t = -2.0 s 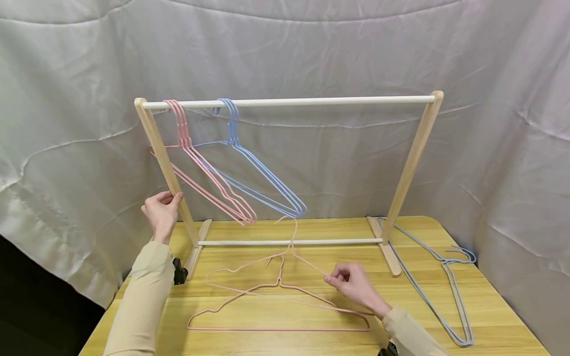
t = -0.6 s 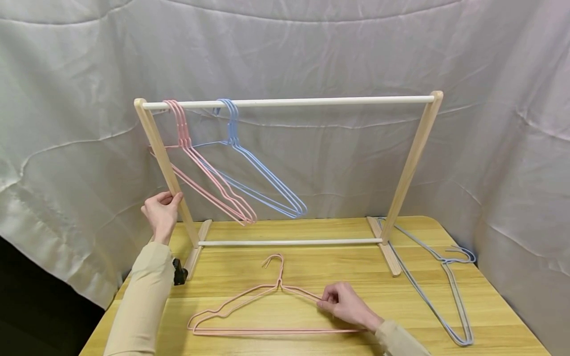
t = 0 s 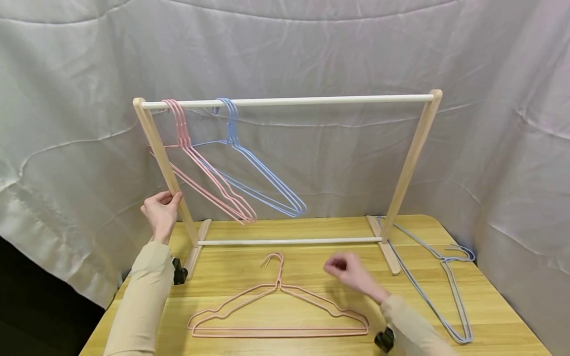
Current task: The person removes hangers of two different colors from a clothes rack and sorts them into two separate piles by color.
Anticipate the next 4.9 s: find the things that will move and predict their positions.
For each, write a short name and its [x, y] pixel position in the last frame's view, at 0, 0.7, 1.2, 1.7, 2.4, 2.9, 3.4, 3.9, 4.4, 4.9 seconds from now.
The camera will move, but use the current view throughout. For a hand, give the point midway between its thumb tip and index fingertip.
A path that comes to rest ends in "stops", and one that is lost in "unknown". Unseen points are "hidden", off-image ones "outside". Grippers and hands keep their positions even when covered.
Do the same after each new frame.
blue wire hanger: [247, 167] [247, 167] [249, 167] [249, 161] [257, 159] [276, 161] [300, 190] [328, 204] [340, 209] [357, 209]
right hand: [326, 269] [278, 180] [275, 174] [277, 172] [287, 173] [311, 182] [336, 211] [358, 229] [373, 238] [389, 240]

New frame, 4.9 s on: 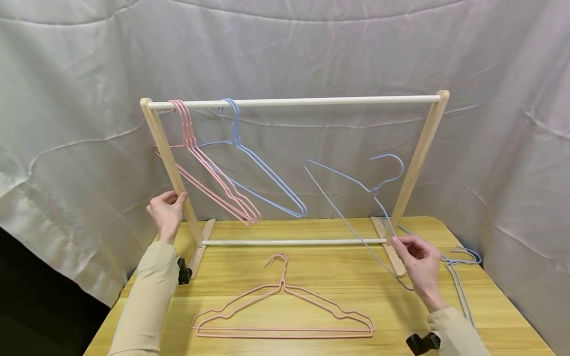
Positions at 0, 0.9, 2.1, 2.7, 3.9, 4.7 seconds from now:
blue wire hanger: [362, 210] [424, 206] [485, 219] [465, 248] [443, 268] [444, 274]
right hand: [395, 242] [456, 249] [504, 265] [489, 282] [470, 289] [330, 192]

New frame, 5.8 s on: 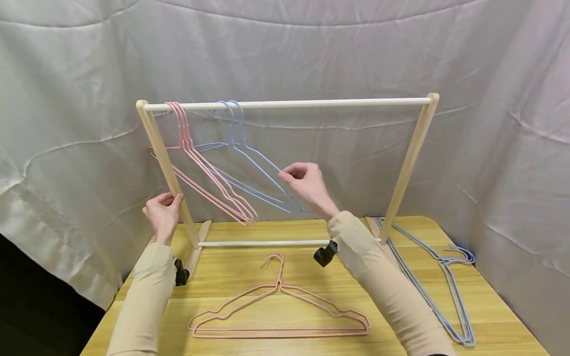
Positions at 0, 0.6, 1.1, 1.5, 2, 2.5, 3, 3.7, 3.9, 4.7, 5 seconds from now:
blue wire hanger: [251, 168] [264, 161] [279, 154] [295, 158] [326, 166] [363, 175] [406, 183] [457, 192] [471, 198] [463, 231] [446, 248]
right hand: [281, 176] [298, 173] [315, 172] [335, 180] [365, 194] [403, 210] [445, 223] [484, 240] [496, 247] [493, 268] [477, 277]

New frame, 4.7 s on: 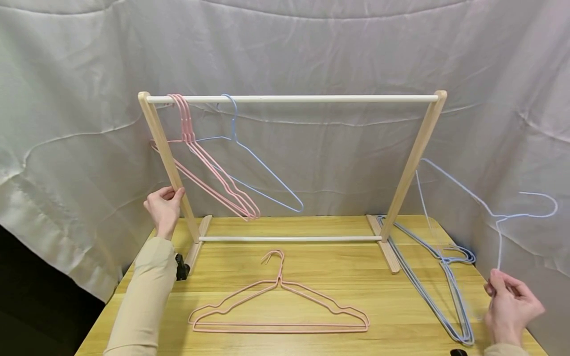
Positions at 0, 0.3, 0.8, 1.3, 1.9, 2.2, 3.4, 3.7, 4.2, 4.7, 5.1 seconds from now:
blue wire hanger: [468, 231] [450, 248] [440, 260] [437, 268] stops
blue wire hanger: [243, 163] [243, 163] [243, 163] [243, 163] [243, 163] [243, 164] [283, 159] [300, 158] [322, 162] [354, 169] [382, 173]
right hand: [495, 269] [479, 277] [468, 285] [460, 265] [309, 191] [280, 182] [326, 184] [345, 188] [368, 199] [397, 211] [424, 220]

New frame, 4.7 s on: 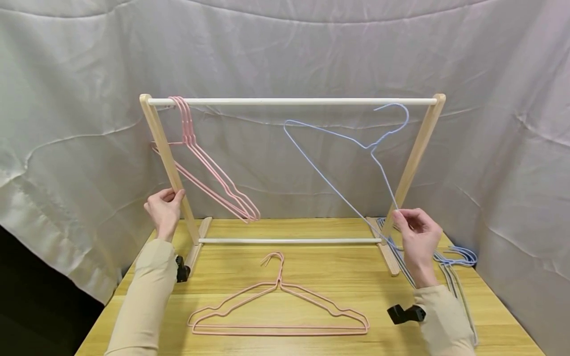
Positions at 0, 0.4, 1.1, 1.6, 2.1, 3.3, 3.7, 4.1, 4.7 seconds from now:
blue wire hanger: [354, 171] [381, 175] [426, 183] [448, 189] [469, 196] [477, 220] [457, 239] [441, 255] [436, 263]
right hand: [397, 212] [423, 222] [459, 238] [476, 247] [490, 256] [498, 275] [482, 282] [469, 290] [464, 295]

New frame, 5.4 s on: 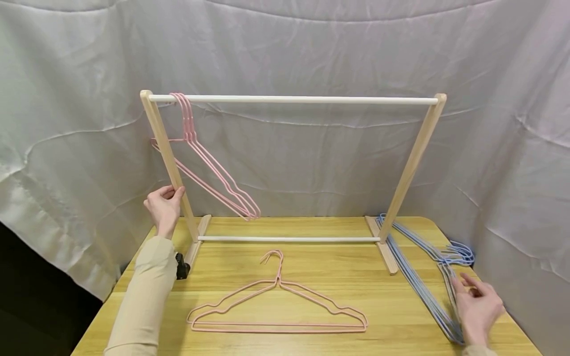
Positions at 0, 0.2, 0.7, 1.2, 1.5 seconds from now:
right hand: [455, 273] [418, 246] [280, 190] [226, 176] [228, 173]

